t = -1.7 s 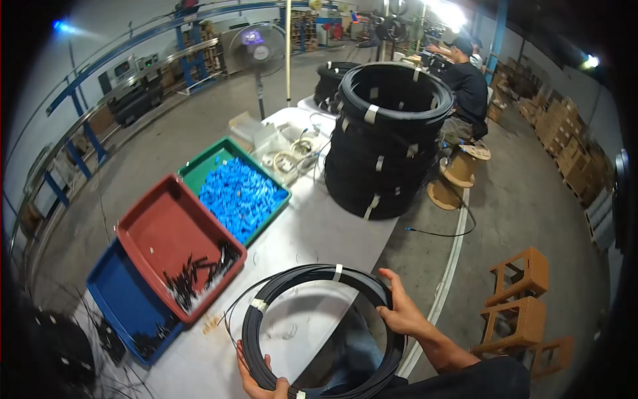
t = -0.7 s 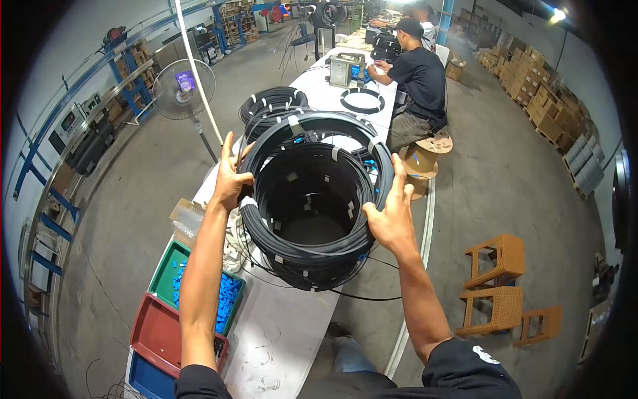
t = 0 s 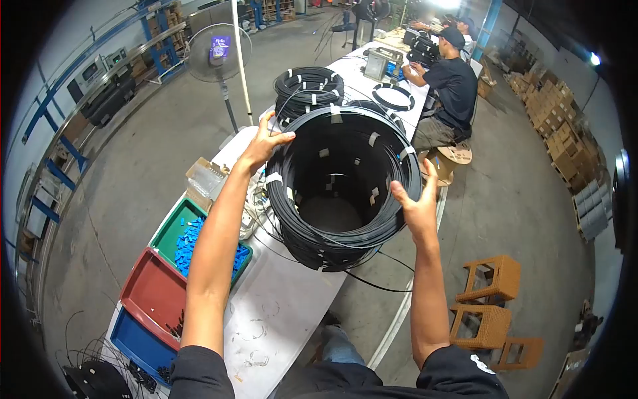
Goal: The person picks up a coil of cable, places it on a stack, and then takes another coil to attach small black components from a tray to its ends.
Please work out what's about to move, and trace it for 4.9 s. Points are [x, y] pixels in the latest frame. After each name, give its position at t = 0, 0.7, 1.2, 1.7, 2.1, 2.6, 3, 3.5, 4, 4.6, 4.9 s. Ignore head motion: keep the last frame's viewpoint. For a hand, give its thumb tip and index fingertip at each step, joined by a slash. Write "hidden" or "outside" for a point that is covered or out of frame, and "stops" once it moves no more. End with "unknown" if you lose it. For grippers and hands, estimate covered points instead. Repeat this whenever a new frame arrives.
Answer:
black cable coil with white tape: hidden hidden hidden hidden hidden hidden [81, 382] hidden outside [259, 384] [261, 385]
left hand: [294, 136]/[273, 113] [288, 145]/[263, 125] [214, 182]/[221, 162] outside outside unknown
right hand: [392, 182]/[430, 158] [404, 183]/[415, 173] [408, 244]/[434, 225] [211, 379]/[211, 377] outside unknown

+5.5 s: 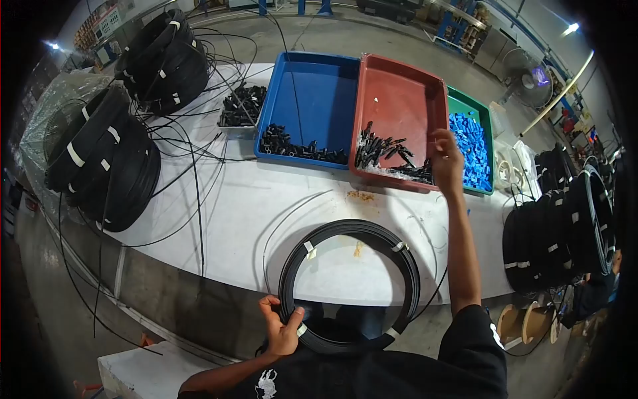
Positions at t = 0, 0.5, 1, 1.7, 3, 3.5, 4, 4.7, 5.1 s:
black cable coil with white tape: [349, 286] [334, 285] [333, 277] [336, 286] [342, 279] stops
short black connector part: hidden hidden hidden hidden [291, 112] [294, 117] [351, 155] [380, 177] [382, 184]
left hand: [301, 310]/[277, 301] [275, 294]/[247, 278] [468, 215]/[475, 208] [445, 168]/[456, 156] [292, 113]/[293, 109] [291, 118]/[293, 114] [346, 157]/[348, 149] [376, 180]/[378, 174] [377, 185]/[379, 178]
right hand: [432, 144]/[433, 134] [369, 205]/[372, 201] [367, 210]/[367, 200] [368, 219]/[362, 206] [365, 206]/[364, 196] [366, 206]/[366, 193] [378, 197]/[374, 185] [411, 191]/[414, 186] [401, 191]/[403, 188]

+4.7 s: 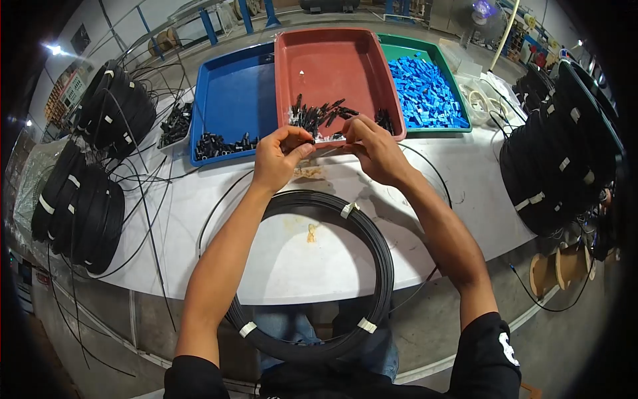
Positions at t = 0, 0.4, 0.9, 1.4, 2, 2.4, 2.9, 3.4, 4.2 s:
short black connector part: [311, 143] [316, 149] [318, 153] [325, 158] hidden hidden hidden hidden hidden
long black connector boot: hidden hidden hidden hidden hidden hidden [309, 97] [306, 102] [290, 126]
left hand: [308, 147]/[308, 140] [311, 153]/[310, 143] [312, 156]/[309, 148] [315, 165]/[319, 152] [286, 131]/[288, 123] [301, 127]/[302, 123] [308, 93]/[305, 86] [310, 102]/[295, 92] [296, 132]/[291, 116]
right hand: [352, 145]/[353, 138] [340, 150]/[339, 145] [336, 155]/[326, 145] [333, 164]/[323, 151] [317, 184]/[317, 178] [319, 181]/[320, 177] [319, 183]/[319, 176] [323, 175]/[323, 169] [327, 172]/[317, 167]

